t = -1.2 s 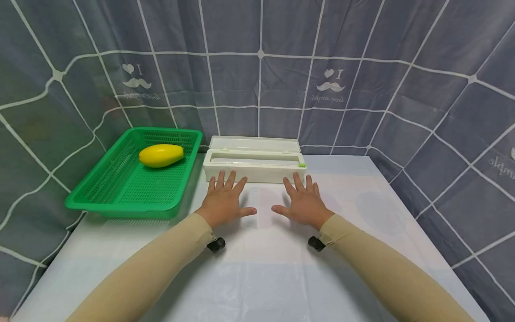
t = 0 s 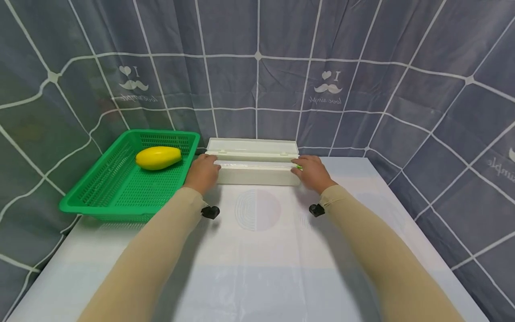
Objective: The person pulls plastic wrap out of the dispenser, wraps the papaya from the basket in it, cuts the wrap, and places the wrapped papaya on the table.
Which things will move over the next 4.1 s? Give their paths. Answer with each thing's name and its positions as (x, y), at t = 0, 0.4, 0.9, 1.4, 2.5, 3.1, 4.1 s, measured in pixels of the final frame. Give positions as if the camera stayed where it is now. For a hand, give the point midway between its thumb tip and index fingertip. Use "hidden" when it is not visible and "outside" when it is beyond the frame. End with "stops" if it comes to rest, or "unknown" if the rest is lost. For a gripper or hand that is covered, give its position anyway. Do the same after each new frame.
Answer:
clear plastic wrap sheet: hidden hidden (256, 164) (256, 164) (257, 162) (257, 159) (258, 153)
left hand: (215, 161) (214, 162) (216, 162) (215, 162) (214, 156) (213, 150) (210, 140)
right hand: (289, 166) (288, 166) (288, 167) (289, 166) (292, 161) (295, 155) (300, 145)

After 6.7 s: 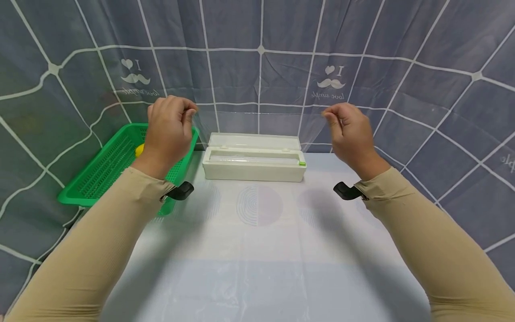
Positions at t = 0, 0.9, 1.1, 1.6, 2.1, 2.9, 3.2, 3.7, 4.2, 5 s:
clear plastic wrap sheet: (257, 133) (258, 140) (258, 141) (257, 151) (257, 171) (255, 200) (256, 205) (255, 210) (255, 214) (254, 214)
left hand: (191, 109) (183, 118) (182, 119) (179, 137) (186, 177) (200, 224) (205, 227) (204, 246) (207, 252) (210, 241)
right hand: (323, 114) (330, 129) (331, 131) (331, 146) (327, 180) (306, 224) (300, 228) (297, 246) (298, 261) (301, 253)

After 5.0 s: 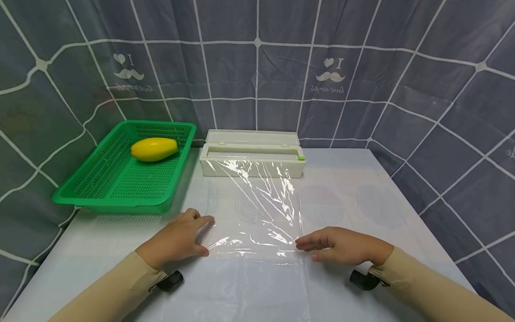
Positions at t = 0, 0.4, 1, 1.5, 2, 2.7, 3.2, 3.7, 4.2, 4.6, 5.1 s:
right hand: (300, 251) (291, 238) (292, 242) (292, 241) (292, 242) (292, 240) stops

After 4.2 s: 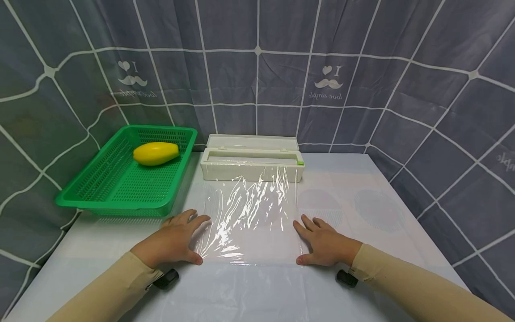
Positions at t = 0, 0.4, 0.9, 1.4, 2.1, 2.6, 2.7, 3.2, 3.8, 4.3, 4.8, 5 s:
yellow papaya: (156, 154) (156, 154) (156, 154) (156, 154) (156, 154) (158, 153) (159, 153) (162, 153) (162, 155) (163, 156) (162, 133) (177, 137)
left hand: (203, 242) (202, 245) (199, 246) (198, 239) (164, 150) (146, 151) (146, 152) (149, 152) (151, 154) (153, 155) (155, 135) (170, 138)

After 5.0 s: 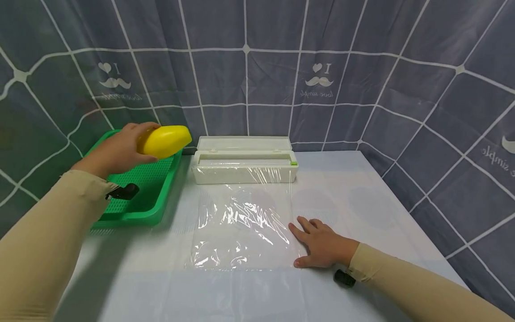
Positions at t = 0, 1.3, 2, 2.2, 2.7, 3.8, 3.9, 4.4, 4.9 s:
yellow papaya: (164, 141) (249, 213) (252, 215) (253, 215) (252, 214) (252, 215) stops
left hand: (157, 143) (239, 212) (242, 215) (242, 216) (243, 215) (241, 214) (240, 214) (238, 216) (234, 216)

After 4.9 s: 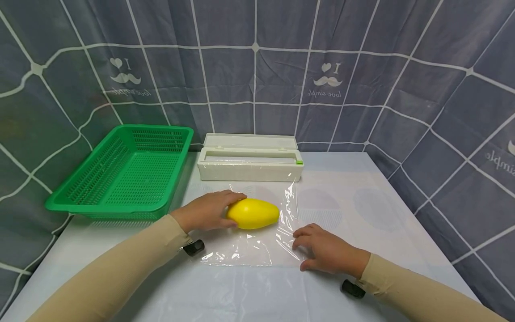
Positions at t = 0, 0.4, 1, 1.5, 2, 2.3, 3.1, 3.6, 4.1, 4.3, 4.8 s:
clear plastic wrap sheet: (250, 216) (250, 216) (250, 216) (250, 216) (250, 215) (250, 215) (250, 210) (251, 206) (251, 201) (252, 199) (252, 195)
left hand: (239, 213) (234, 212) (234, 222) (234, 221) (234, 221) (229, 223) (201, 266) (199, 250) (199, 232) (204, 223) (208, 205)
right hand: (296, 262) (297, 264) (298, 269) (297, 266) (296, 262) (296, 260) (298, 249) (300, 241) (300, 228) (299, 222) (297, 207)

